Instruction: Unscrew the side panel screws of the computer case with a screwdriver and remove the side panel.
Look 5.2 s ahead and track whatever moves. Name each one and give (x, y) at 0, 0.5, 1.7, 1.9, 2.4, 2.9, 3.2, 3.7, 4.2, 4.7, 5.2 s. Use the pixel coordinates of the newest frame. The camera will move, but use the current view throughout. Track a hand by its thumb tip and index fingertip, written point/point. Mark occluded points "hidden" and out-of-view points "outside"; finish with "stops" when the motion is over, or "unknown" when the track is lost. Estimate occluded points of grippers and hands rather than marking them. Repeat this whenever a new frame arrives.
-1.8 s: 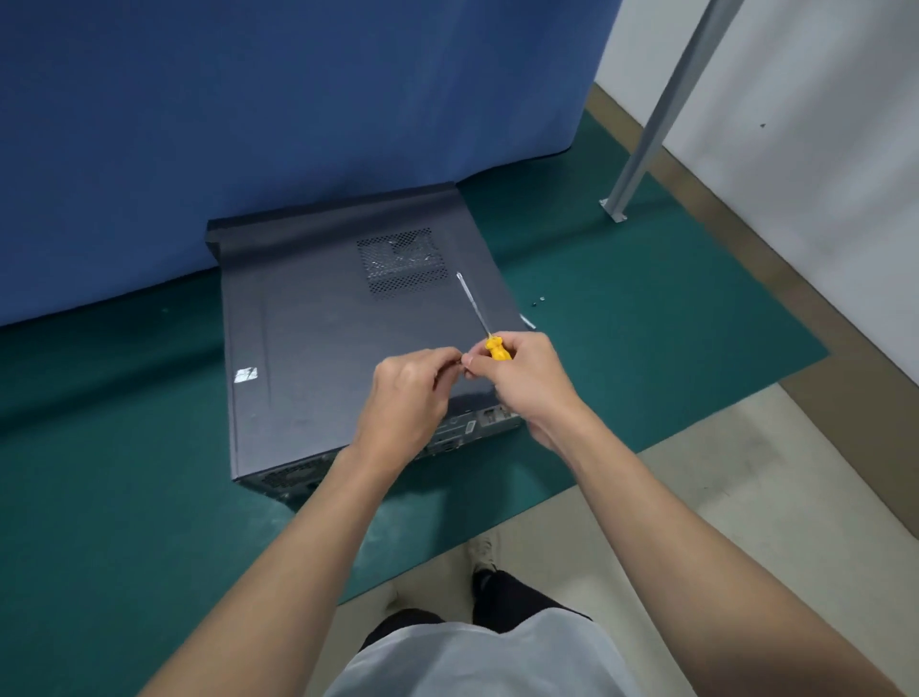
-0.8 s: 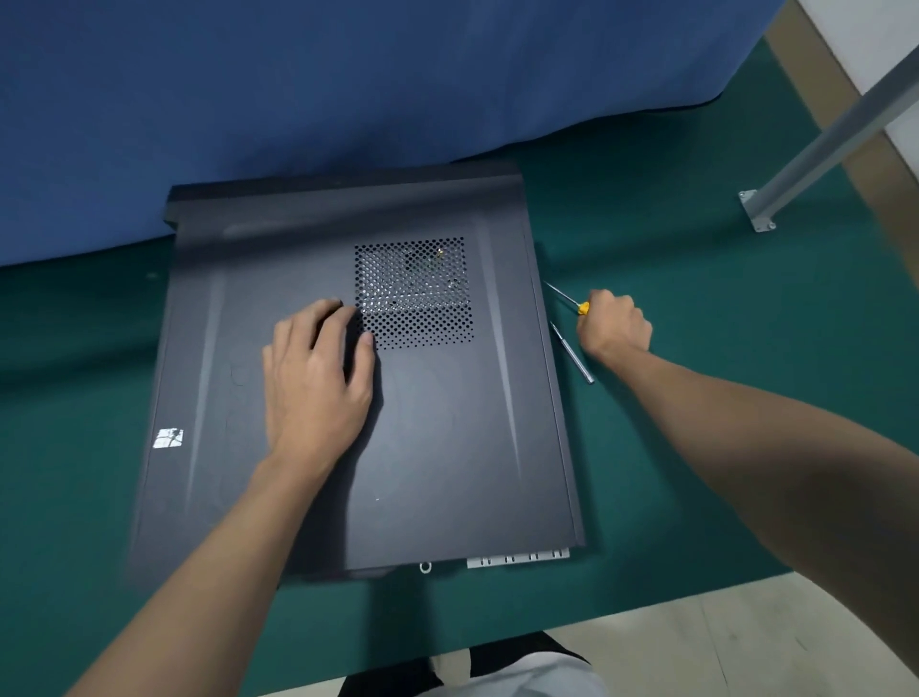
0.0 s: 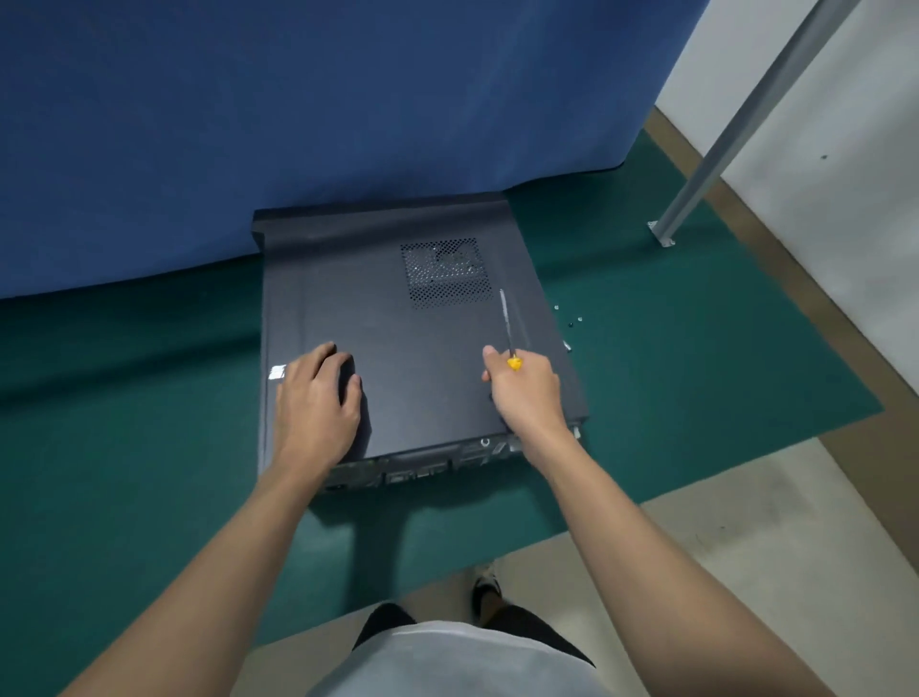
yellow-handled screwdriver: (514, 356) (478, 443) (475, 457) (474, 457) (468, 457) (462, 463) (463, 471) (477, 428) (660, 364) (762, 343) (744, 353)
dark gray side panel: (409, 331) (408, 323) (411, 325) (412, 323) (415, 322) (413, 323) (416, 329) (422, 307) (543, 264) (674, 271) (683, 297)
left hand: (350, 375)/(341, 355) (347, 450)/(300, 380) (274, 467)/(287, 392) (269, 471)/(289, 394) (292, 467)/(290, 394) (353, 453)/(368, 397) (329, 453)/(373, 404) (377, 440)/(380, 354) (504, 284)/(472, 247) (561, 277)/(529, 253) (559, 301)/(530, 265)
right hand: (490, 347)/(484, 381) (425, 415)/(447, 448) (417, 425)/(433, 453) (417, 423)/(435, 455) (417, 416)/(438, 451) (406, 422)/(428, 451) (407, 430)/(432, 448) (409, 391)/(438, 392) (581, 316)/(597, 305) (733, 301)/(751, 296) (720, 316)/(728, 316)

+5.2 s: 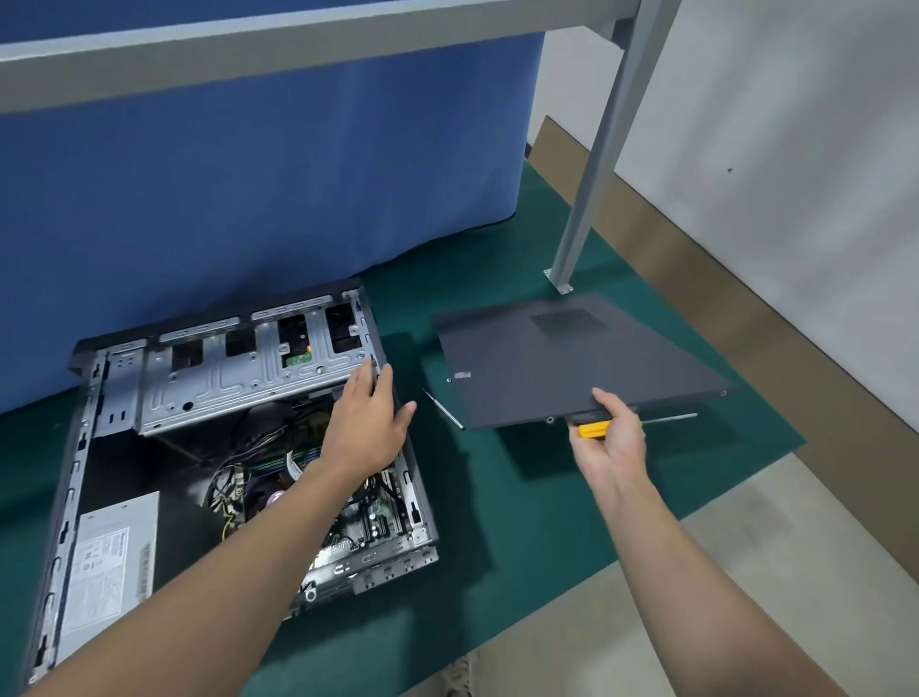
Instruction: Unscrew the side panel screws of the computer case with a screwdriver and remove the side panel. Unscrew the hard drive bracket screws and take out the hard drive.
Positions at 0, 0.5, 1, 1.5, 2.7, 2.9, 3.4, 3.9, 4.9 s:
yellow-handled screwdriver: (615, 427) (647, 453) (620, 472) (461, 411) (372, 306) (380, 306) (363, 313) (348, 320) (342, 307)
dark gray side panel: (564, 359) (589, 379) (578, 392) (563, 402) stops
left hand: (410, 397)/(381, 359) (427, 411)/(396, 365) (420, 419)/(399, 372) (356, 411)/(330, 370) (318, 367)/(326, 348) (334, 366)/(340, 348) stops
right hand: (582, 390)/(596, 385) (625, 432)/(619, 438) (598, 479)/(600, 484) (465, 401)/(462, 423) (360, 297)/(376, 299) (366, 297)/(384, 301) (350, 305)/(367, 306) (336, 298)/(353, 302) (345, 304)/(340, 304)

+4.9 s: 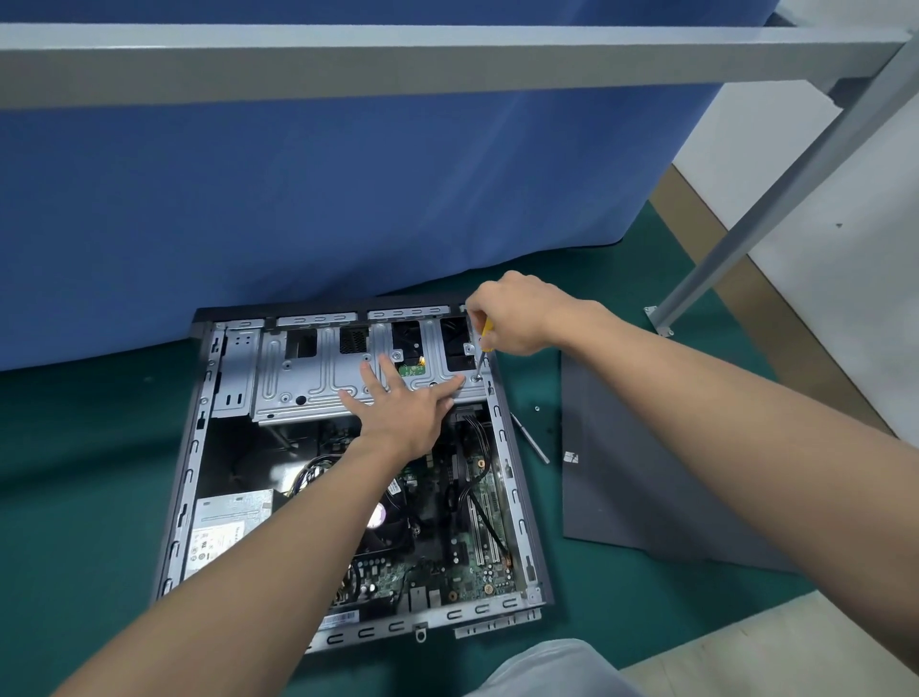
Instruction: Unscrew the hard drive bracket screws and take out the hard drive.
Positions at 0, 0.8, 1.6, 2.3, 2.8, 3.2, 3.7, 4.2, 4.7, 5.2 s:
left hand: (451, 389)/(457, 368) (452, 389)/(456, 368) (452, 390)/(456, 367) (452, 390)/(456, 367) (452, 390)/(456, 367) (452, 391)/(456, 367) (452, 390)/(456, 367) (454, 389)/(458, 372) (467, 369)/(463, 357) (471, 376)/(466, 366)
right hand: (488, 333)/(487, 334) (480, 326)/(482, 324) (477, 323)/(473, 327) (469, 320)/(473, 313) (457, 320)/(485, 314) (457, 309)/(494, 313) (479, 322)/(485, 316) (461, 311)/(501, 319) (473, 326)/(481, 316) (471, 336)/(478, 326)

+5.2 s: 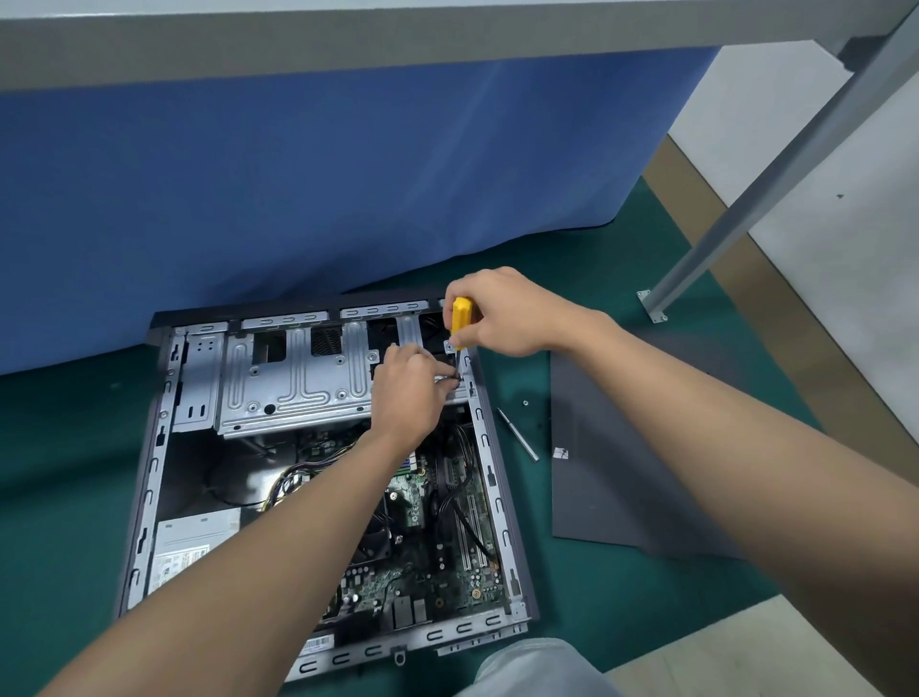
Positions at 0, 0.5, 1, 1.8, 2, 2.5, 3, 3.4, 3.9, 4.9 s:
yellow-handled screwdriver: (461, 325) (572, 361) (583, 457) (508, 342) (486, 328) (484, 333) (492, 347) (528, 342) (539, 408) (385, 305)
small bracket screw: (458, 377) hidden hidden hidden hidden hidden (450, 331) (490, 344) hidden hidden
left hand: (452, 376)/(448, 365) (454, 368)/(455, 362) (454, 372)/(451, 366) (454, 380)/(456, 364) (457, 374)/(459, 366) (454, 374)/(446, 376) (445, 330)/(456, 336) (444, 340)/(432, 335) (372, 369)/(337, 337) (367, 381)/(353, 338)
right hand: (447, 338)/(454, 327) (551, 349)/(562, 352) (551, 463)/(569, 453) (485, 343)/(512, 353) (463, 329)/(488, 340) (458, 330)/(480, 349) (452, 334)/(452, 334) (496, 344)/(498, 348) (509, 408)/(502, 391) (373, 284)/(387, 277)

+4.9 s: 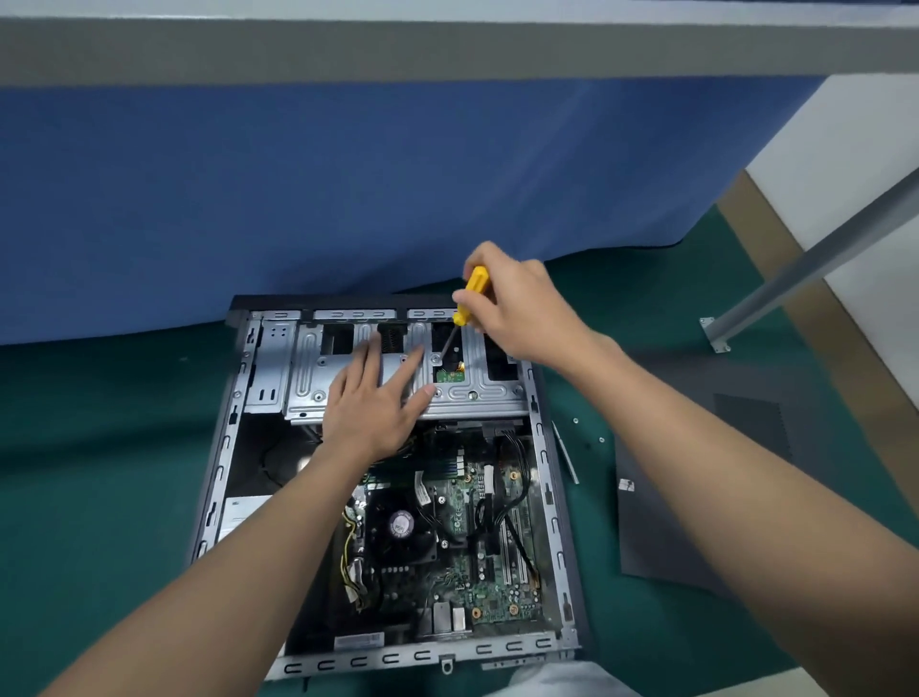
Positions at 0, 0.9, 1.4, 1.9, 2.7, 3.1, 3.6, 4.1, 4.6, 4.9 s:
yellow-handled screwdriver: (464, 312) (442, 311) (437, 323) (431, 319) (440, 327) (440, 324) (436, 324) (434, 317) (438, 328) (432, 319)
right hand: (455, 290)/(469, 284) (428, 295)/(441, 289) (430, 297)/(444, 299) (444, 307)/(437, 319) (415, 299)/(453, 302) (408, 294)/(449, 294) (432, 302)/(441, 298) (429, 305)/(433, 301) (405, 300)/(443, 296) (432, 304)/(435, 295)

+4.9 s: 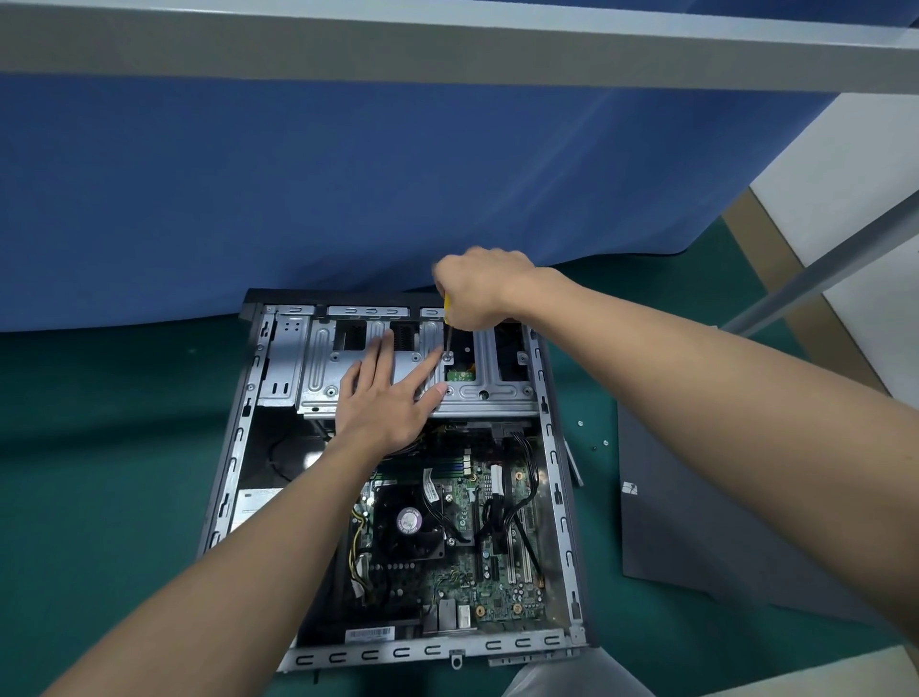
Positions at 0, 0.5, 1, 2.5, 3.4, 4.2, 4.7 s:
yellow-handled screwdriver: (448, 318) (455, 323) (445, 316) (457, 321) (462, 314) (534, 268) (535, 313)
small bracket screw: (448, 356) (447, 358) (447, 356) (448, 356) (448, 358) (468, 326) (482, 304)
left hand: (444, 381)/(437, 341) (444, 380)/(437, 340) (444, 380)/(437, 341) (444, 380)/(436, 341) (445, 355)/(440, 344) (448, 352)/(447, 353) (494, 301)/(493, 302)
right hand: (448, 303)/(452, 294) (435, 283)/(462, 288) (436, 302)/(447, 292) (430, 286)/(462, 284) (456, 306)/(456, 297) (533, 244)/(548, 273) (500, 312)/(503, 304)

